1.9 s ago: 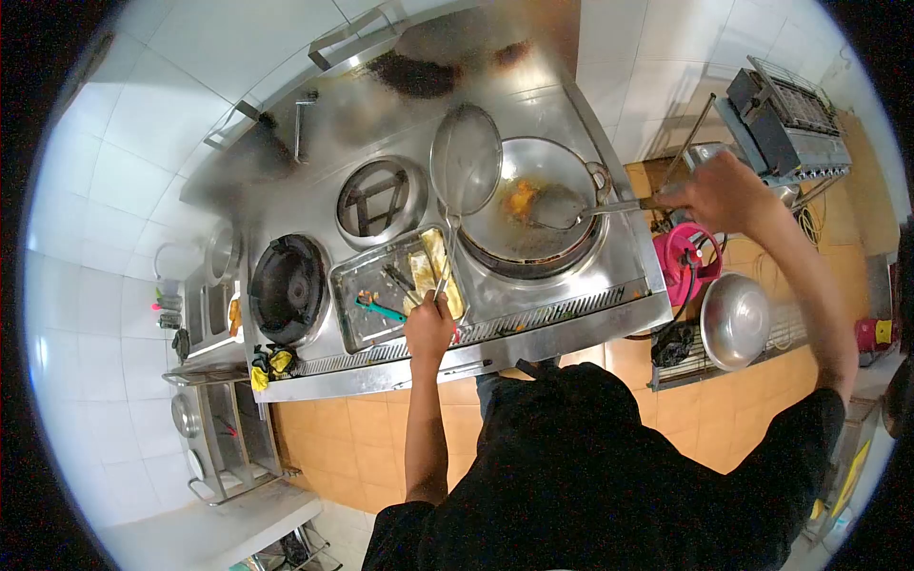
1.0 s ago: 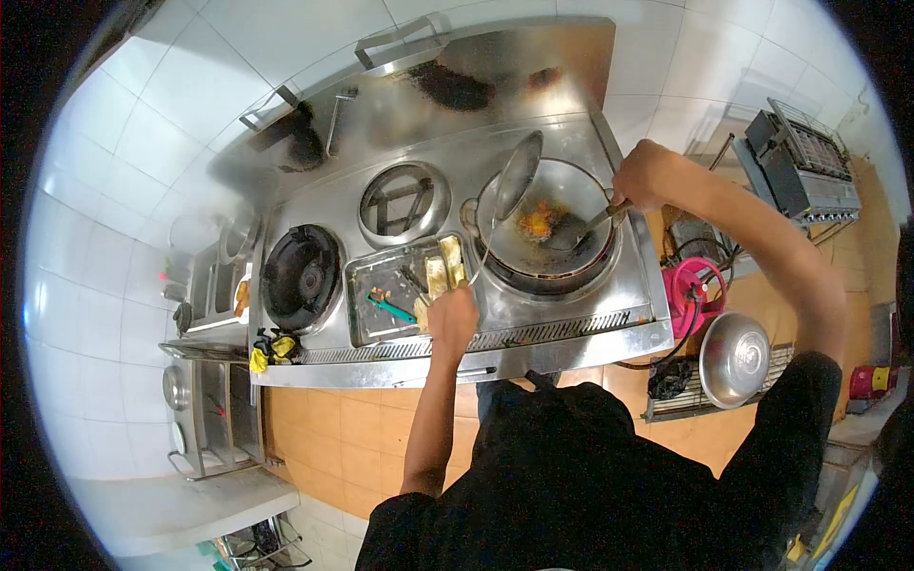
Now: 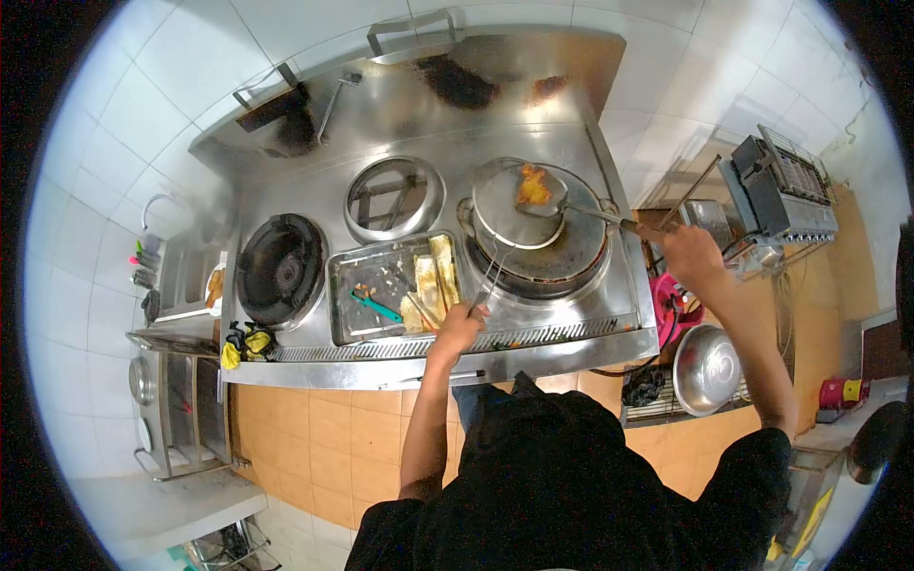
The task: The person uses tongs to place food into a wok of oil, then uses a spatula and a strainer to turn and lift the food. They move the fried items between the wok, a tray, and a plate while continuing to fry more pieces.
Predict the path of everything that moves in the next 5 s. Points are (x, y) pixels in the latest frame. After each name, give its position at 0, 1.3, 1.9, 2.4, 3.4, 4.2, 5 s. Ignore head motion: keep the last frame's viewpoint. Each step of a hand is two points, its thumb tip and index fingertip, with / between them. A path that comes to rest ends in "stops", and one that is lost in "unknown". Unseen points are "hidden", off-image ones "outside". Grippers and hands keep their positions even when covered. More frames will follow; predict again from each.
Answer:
wire mesh strainer: (516, 216) (533, 204) (536, 204) (530, 199) (525, 191) (534, 184) (536, 165)
metal spatula with wooden handle: (596, 213) (614, 207) (607, 226) (616, 214) (571, 247) (547, 258) (546, 248)
golden fried food piece: (533, 186) (549, 171) (524, 201) (518, 198) hidden (511, 165) (514, 139)
left hand: (479, 307)/(483, 313) (507, 295)/(512, 309) (510, 288)/(516, 300) (508, 289)/(512, 302) (498, 297)/(492, 307) (486, 298)/(471, 303) (480, 293)/(466, 297)
right hand: (670, 247)/(645, 226) (672, 270)/(655, 240) (669, 293)/(653, 263) (665, 292)/(661, 261) (624, 307)/(618, 281) (576, 338)/(580, 308) (571, 335)/(574, 304)

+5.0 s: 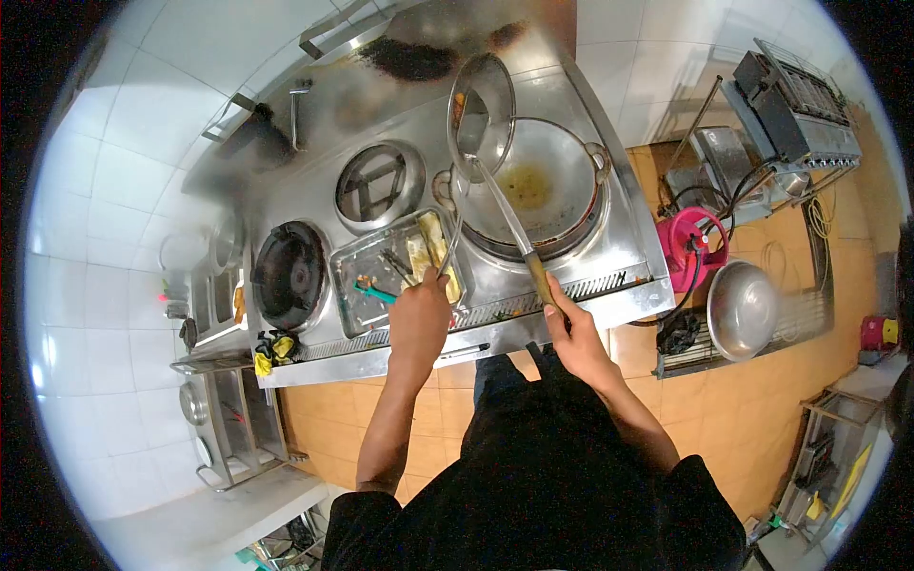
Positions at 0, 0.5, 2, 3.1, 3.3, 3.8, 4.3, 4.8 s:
wire mesh strainer: (480, 130) (476, 114) (489, 167) (484, 180) (478, 178) (516, 183) (506, 161) (414, 201)
metal spatula with wooden handle: (508, 216) (507, 209) (517, 242) (573, 195) (578, 187) (563, 208) (504, 230) (410, 272)
golden fried food piece: (458, 106) (456, 88) (468, 151) (495, 167) (487, 165) (526, 167) (519, 148) (427, 186)
left hand: (444, 277)/(433, 282) (436, 274)/(424, 280) (456, 303)/(449, 304) (478, 303)/(483, 318) (476, 296)/(484, 314) (503, 300)/(502, 316) (507, 282)/(514, 298) (411, 330)/(421, 335)
right hand: (549, 307)/(552, 272) (546, 304)/(549, 267) (557, 331)/(557, 301) (632, 282)/(633, 248) (630, 276)/(634, 240) (598, 301)/(607, 264) (516, 315)/(513, 311) (435, 349)/(441, 330)

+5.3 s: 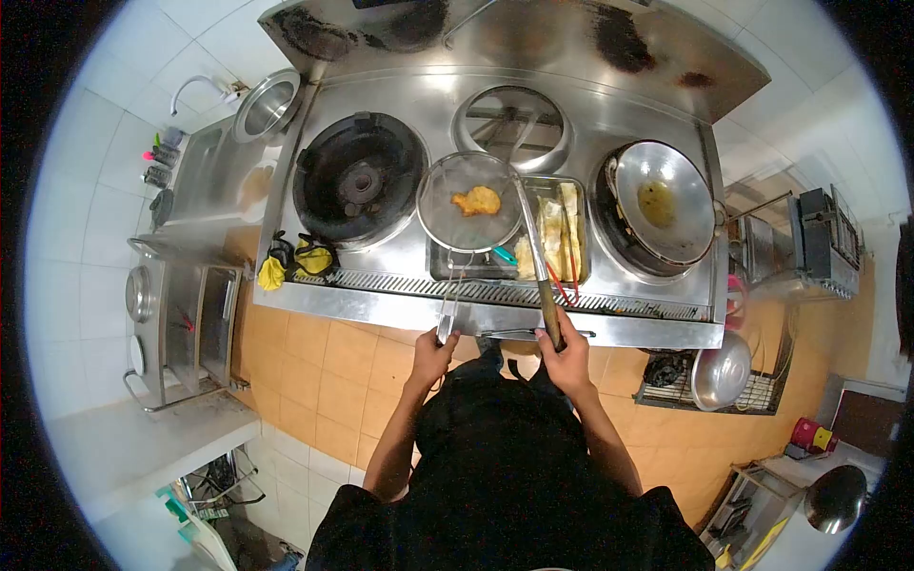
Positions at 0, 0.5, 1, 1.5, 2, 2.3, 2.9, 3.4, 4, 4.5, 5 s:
metal spatula with wooden handle: (533, 236) (510, 256) (485, 257) stops
golden fried food piece: (478, 201) (470, 209) (487, 204) stops
metal tongs with red grips: (556, 257) (556, 257) (556, 257) (556, 257) (559, 256) (569, 263) (589, 273) (581, 266) (598, 279) (593, 283) (606, 275)
left hand: (456, 329)/(451, 339) (455, 331)/(451, 332) (447, 338)/(433, 322) (449, 346)/(433, 329) (457, 324)/(452, 300) (451, 318)/(447, 302) (457, 314)/(441, 306) (459, 317)/(440, 310) (531, 255)/(527, 247) (554, 223)/(554, 209) (549, 217)/(557, 206)
right hand: (537, 329)/(552, 303) (531, 333)/(544, 301) (510, 330)/(519, 298) (514, 320)/(527, 292) (558, 279)/(583, 248) (573, 288)/(597, 258) (588, 313)/(613, 292) (590, 310)/(598, 294) (611, 316)/(597, 317) (605, 322)/(596, 315) (622, 318)/(610, 310)

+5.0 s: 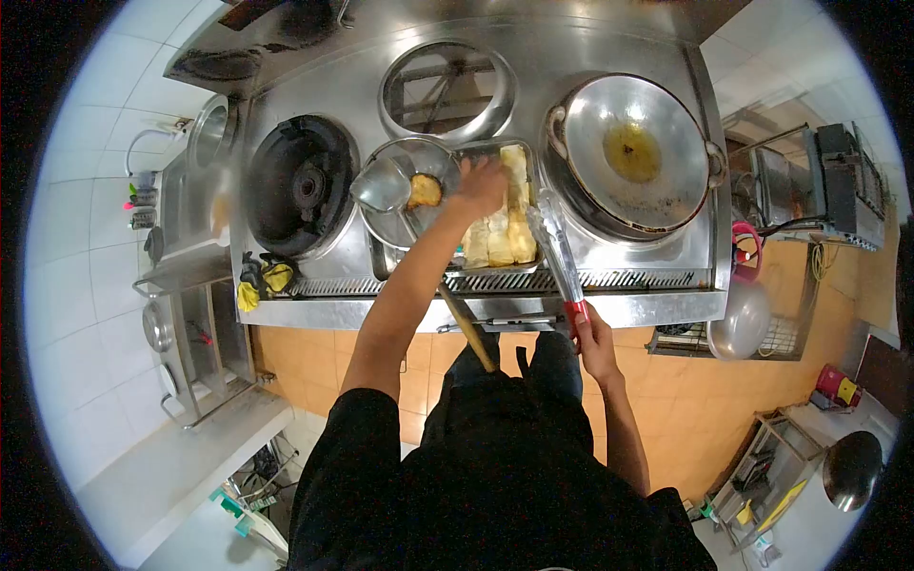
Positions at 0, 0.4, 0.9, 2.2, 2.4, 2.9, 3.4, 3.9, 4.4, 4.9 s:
metal tongs with red grips: (560, 257) (557, 257) (556, 255) (557, 271) (553, 280) (531, 288) (523, 286) (523, 274) (522, 266) (521, 261)
left hand: (493, 190)/(503, 174) (484, 188)/(501, 175) (484, 192)/(498, 172) (486, 226)/(496, 224) (492, 226)/(499, 221) (496, 213)/(496, 206) (494, 202)/(493, 193) (496, 198)/(494, 190) (495, 194)/(494, 189) (495, 216)/(496, 209)
right hand: (580, 309)/(572, 294) (578, 311)/(573, 296) (578, 306)/(567, 299) (574, 323)/(563, 316) (567, 334)/(556, 324) (545, 332)/(531, 331) (539, 325)/(522, 324) (539, 313)/(523, 316) (537, 303)/(523, 307) (536, 294)/(519, 299)

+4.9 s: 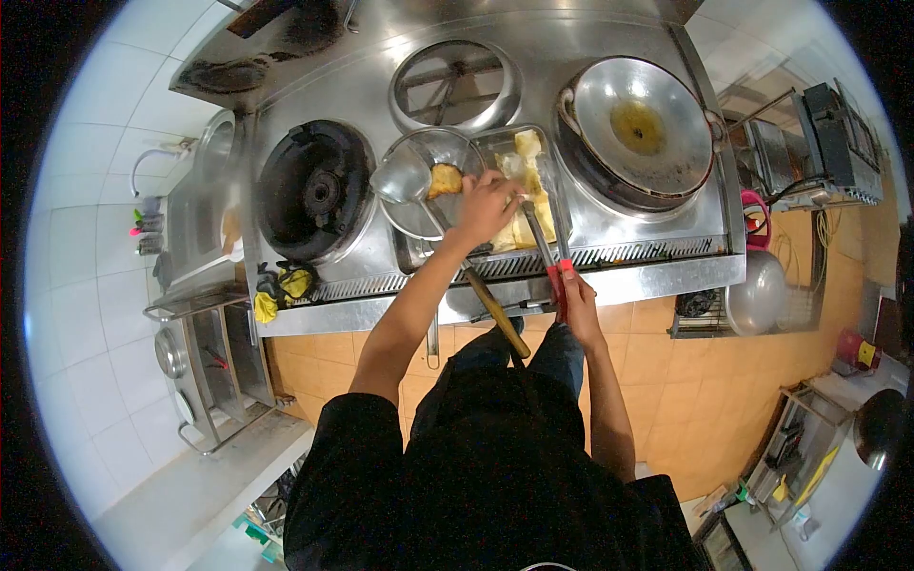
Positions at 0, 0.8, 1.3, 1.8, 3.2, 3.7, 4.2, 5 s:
left hand: (519, 196)/(518, 189) (502, 169)/(511, 152) (495, 167)/(512, 153) (492, 171)/(511, 157) (521, 191)/(524, 183) (514, 168)/(516, 161) (520, 199)/(524, 190) (500, 173)/(510, 155)

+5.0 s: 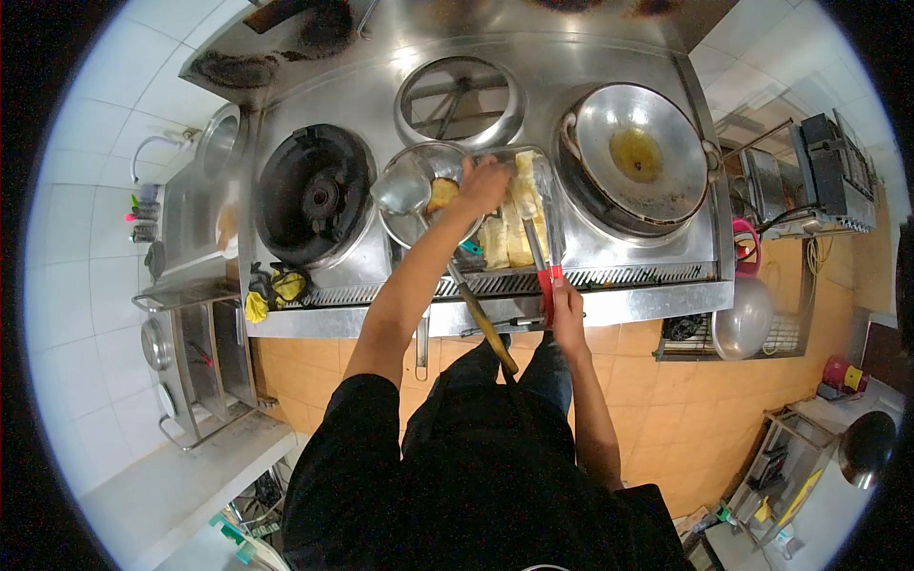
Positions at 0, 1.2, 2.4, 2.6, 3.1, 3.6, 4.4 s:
pale uncooked food roll: (520, 197) (524, 200) (533, 213) (521, 201) stops
left hand: (499, 192)/(510, 175) (495, 181)/(512, 172) (516, 168)/(518, 156) (478, 174)/(478, 177) (503, 171)/(504, 169) (504, 180)/(506, 175) (510, 187)/(509, 174)

